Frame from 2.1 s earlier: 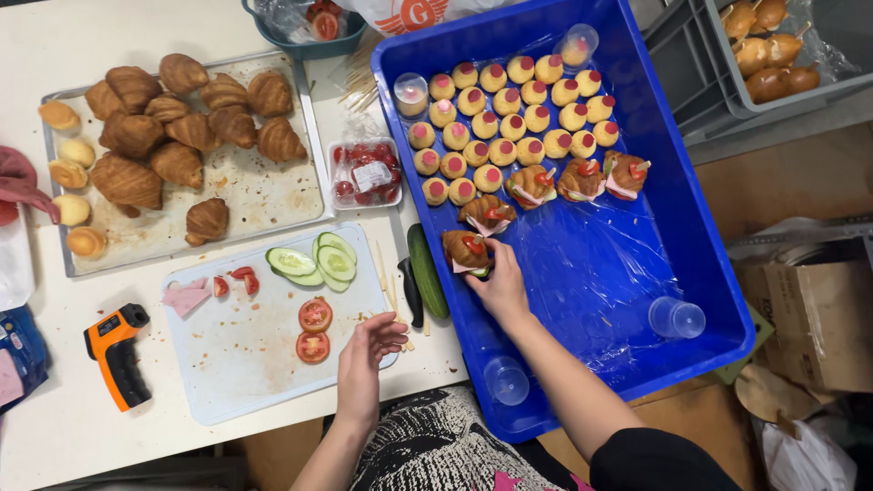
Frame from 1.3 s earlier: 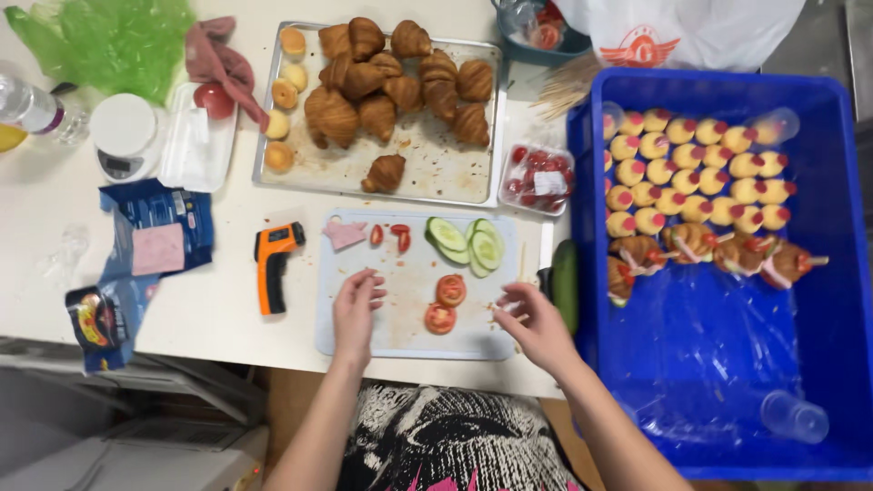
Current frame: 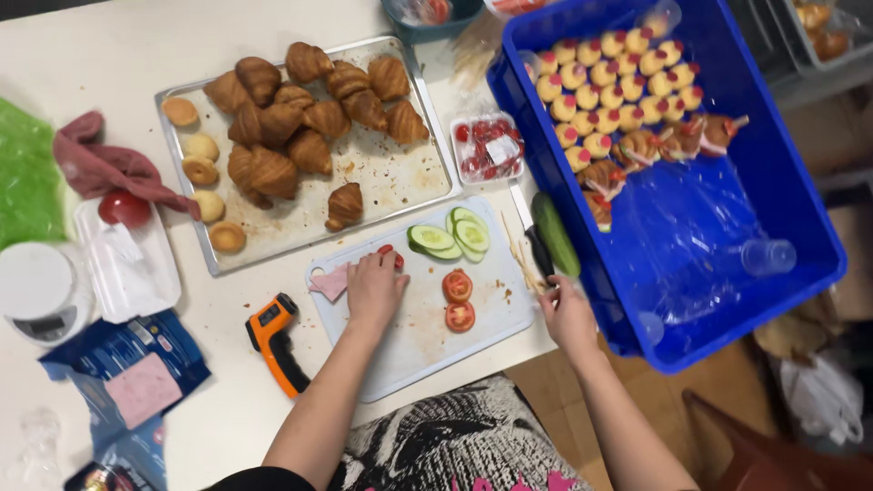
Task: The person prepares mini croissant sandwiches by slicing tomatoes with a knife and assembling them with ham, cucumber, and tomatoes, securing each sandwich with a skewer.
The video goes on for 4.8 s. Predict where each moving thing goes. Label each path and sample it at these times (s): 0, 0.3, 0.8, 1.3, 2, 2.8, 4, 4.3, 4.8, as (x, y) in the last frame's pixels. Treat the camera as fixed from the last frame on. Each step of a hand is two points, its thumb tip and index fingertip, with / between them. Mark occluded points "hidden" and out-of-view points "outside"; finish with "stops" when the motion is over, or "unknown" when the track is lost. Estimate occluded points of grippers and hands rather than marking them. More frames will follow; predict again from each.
cherry tomato slice: (398, 261) (394, 259) (477, 305) (507, 319) (510, 320) (523, 334) (536, 304) (517, 294) (520, 297)
cherry tomato slice: (385, 250) (385, 250) (385, 250) (385, 250) (385, 250) (385, 250) (385, 250) (391, 252) (401, 256)
wooden skewer: (535, 284) (531, 283) (532, 325) (543, 329) (545, 332) (545, 339) (538, 305) (511, 296) (514, 300)
left hand: (404, 280)/(392, 258) (395, 268)/(388, 255) (466, 307)/(473, 296) (502, 326)/(505, 304) (502, 328)/(505, 308) (518, 343)/(517, 326) (424, 280)/(411, 265) (387, 265)/(386, 237) (397, 248)/(393, 233)
right hand: (540, 294)/(548, 283) (542, 288)/(543, 285) (536, 328)/(535, 327) (552, 337)/(552, 334) (551, 340)/(552, 337) (543, 346)/(545, 344) (537, 310)/(536, 313) (529, 298)/(529, 296) (525, 284)/(528, 283)

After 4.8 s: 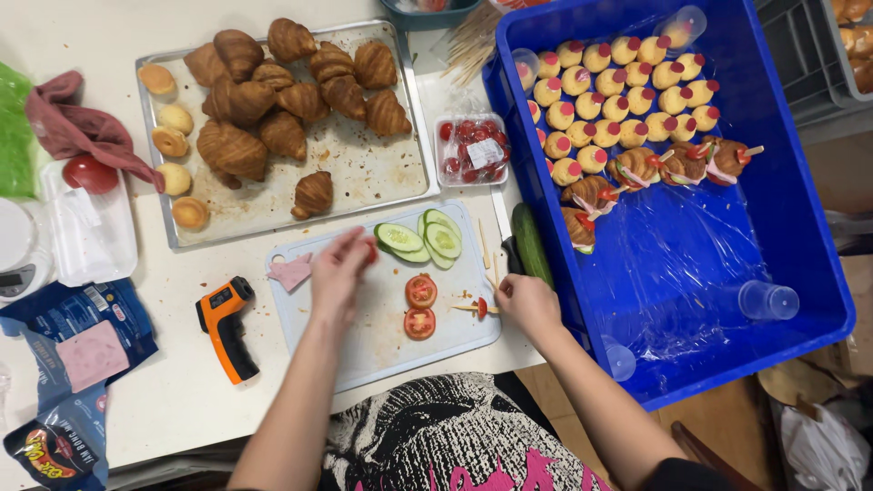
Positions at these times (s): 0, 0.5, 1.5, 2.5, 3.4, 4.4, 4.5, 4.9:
cherry tomato slice: (370, 251) (448, 317) (450, 321) (472, 339) (475, 330) (487, 294) stops
cherry tomato slice: (333, 269) (333, 269) (333, 269) (333, 269) (333, 269) (337, 248) (336, 251) (346, 274)
wooden skewer: (492, 285) (481, 323) (479, 340) (468, 339) (454, 324) (484, 294) stops
left hand: (365, 243)/(364, 226) (429, 302)/(437, 279) (438, 321)/(447, 301) (463, 338)/(467, 309) (465, 334)/(459, 307) (340, 258)/(335, 243) (339, 260)/(335, 247) (339, 266)/(330, 256)
right hand: (500, 294)/(505, 292) (494, 335)/(493, 329) (490, 354)/(494, 353) (479, 352)/(483, 350) (493, 342)/(491, 345) (506, 297)/(506, 289) (515, 300)/(516, 296) (511, 308)/(517, 303)

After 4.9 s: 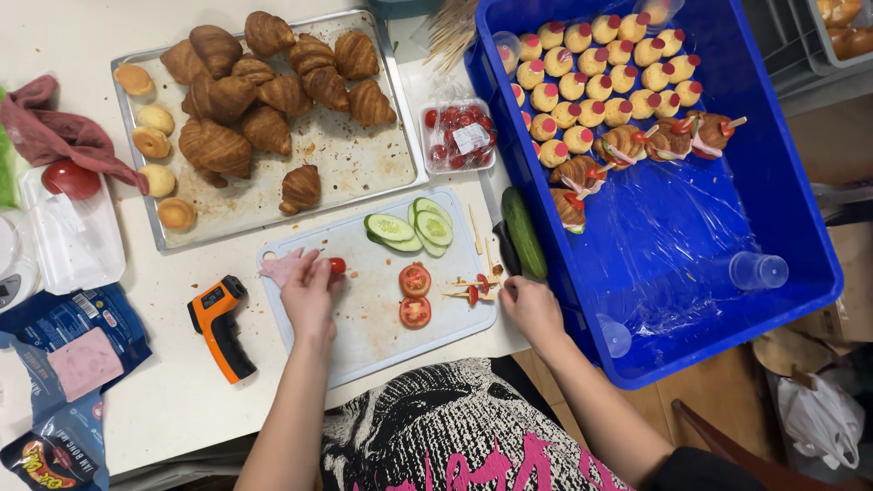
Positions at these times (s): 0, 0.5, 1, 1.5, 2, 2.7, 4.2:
cherry tomato slice: (336, 266) (381, 271) (437, 305) (427, 302) (432, 306) (449, 321) (485, 268)
wooden skewer: (490, 261) (514, 277) (467, 282) (460, 304) (462, 311) (463, 326) (481, 272)
left hand: (328, 260)/(319, 251) (360, 264)/(373, 256) (430, 298)/(437, 285) (424, 305)/(437, 284) (427, 311)/(440, 291) (443, 328)/(452, 312) (421, 246)/(421, 232)
right hand: (502, 291)/(508, 286) (520, 294)/(528, 293) (455, 301)/(456, 305) (474, 323)/(471, 332) (478, 329)/(476, 331) (473, 336)/(473, 345) (495, 263)/(502, 255)

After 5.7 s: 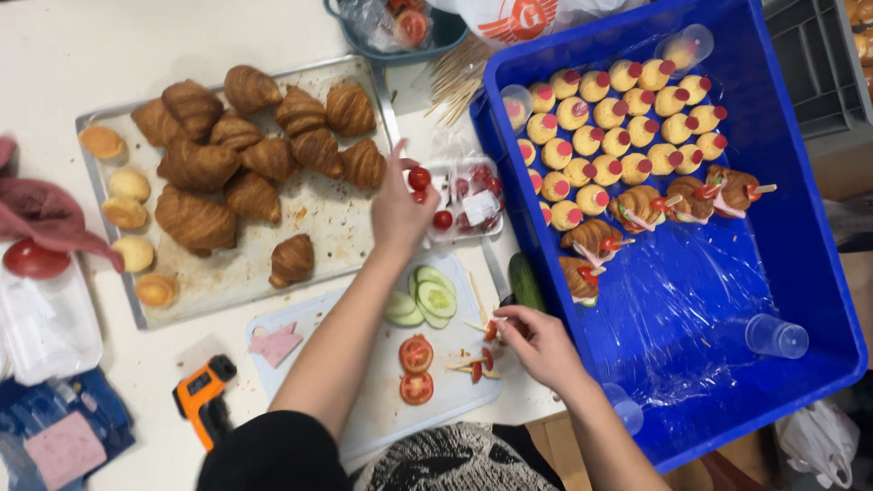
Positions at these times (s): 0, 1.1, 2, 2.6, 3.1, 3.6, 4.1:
cherry tomato slice: (491, 330) (470, 340) stops
black-handled knife: (502, 292) (503, 283) (496, 293) (410, 411) (392, 423) (384, 414) (401, 453)
red cherry tomato: (419, 179) (304, 405) (297, 406) (288, 396) stops
red cherry tomato: (419, 195) (340, 393) (334, 395) (363, 389) stops
left hand: (435, 196)/(409, 144) (332, 383)/(327, 360) (334, 386)/(323, 363) (366, 404)/(357, 382) (360, 399)/(354, 387) (362, 401)/(356, 390) (359, 396)/(350, 382)
right hand: (500, 325)/(498, 315) (516, 321)/(526, 323) (501, 329)/(528, 328) (420, 428)/(410, 446) (401, 435)/(393, 455) (392, 427)/(391, 449) (408, 463)/(413, 479)

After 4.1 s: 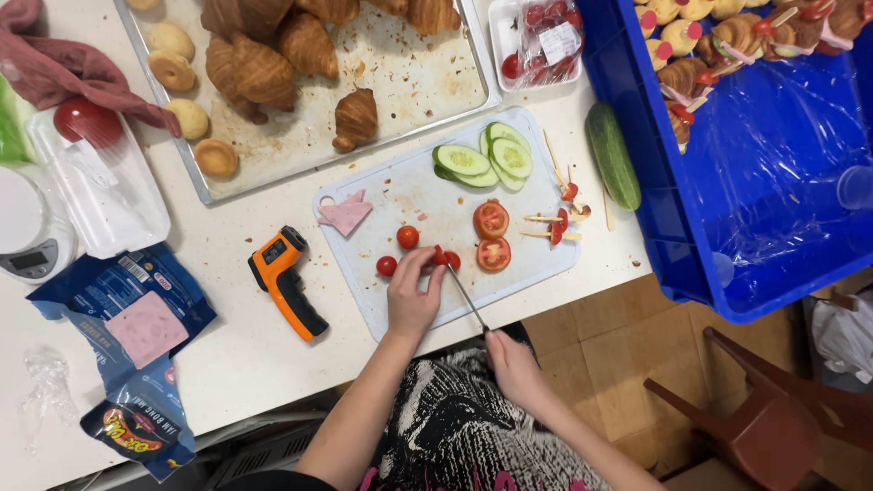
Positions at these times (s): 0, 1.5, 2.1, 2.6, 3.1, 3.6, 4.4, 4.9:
black-handled knife: (483, 325) (471, 302) (461, 287) (510, 322) (489, 328) (480, 310) (472, 302) (472, 301)
red cherry tomato: (406, 236) (406, 236) (406, 236) (406, 236) (390, 229) (378, 212) stops
red cherry tomato: (445, 258) (446, 262) (444, 260) (465, 253) (430, 258) (449, 269) stops
left hand: (443, 266)/(433, 252) (447, 275)/(434, 258) (447, 273)/(435, 257) (453, 270)/(450, 258) (436, 267)/(431, 248) (451, 283)/(439, 259) (453, 280)/(445, 275) (452, 278)/(444, 272)
right hand: (490, 334)/(493, 351) (477, 313)/(476, 332) (468, 299)/(469, 313) (525, 346)/(521, 370) (505, 343)/(508, 368) (489, 325)/(485, 347) (478, 314)/(478, 336) (478, 313)/(478, 334)

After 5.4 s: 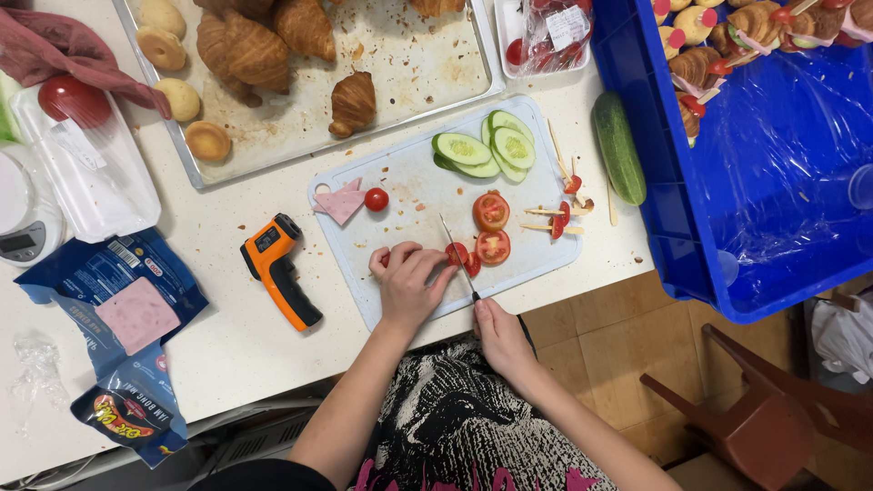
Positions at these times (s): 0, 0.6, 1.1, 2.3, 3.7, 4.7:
black-handled knife: (473, 291) (473, 295) (519, 312) (505, 287) (460, 287) (467, 301)
red cherry tomato: (375, 199) (375, 199) (375, 199) (431, 256) (438, 260) (435, 263)
red cherry tomato: (456, 254) (456, 253) (468, 262) (431, 190) stops
left hand: (454, 266)/(443, 259) (454, 263)/(443, 247) (480, 287)/(460, 238) (440, 263)/(430, 248) (441, 271)/(434, 260) (437, 274)/(428, 257)
right hand: (480, 304)/(477, 324) (479, 305)/(479, 322) (535, 346)/(534, 371) (516, 299)/(508, 322) (465, 297)/(466, 316) (474, 311)/(474, 336)

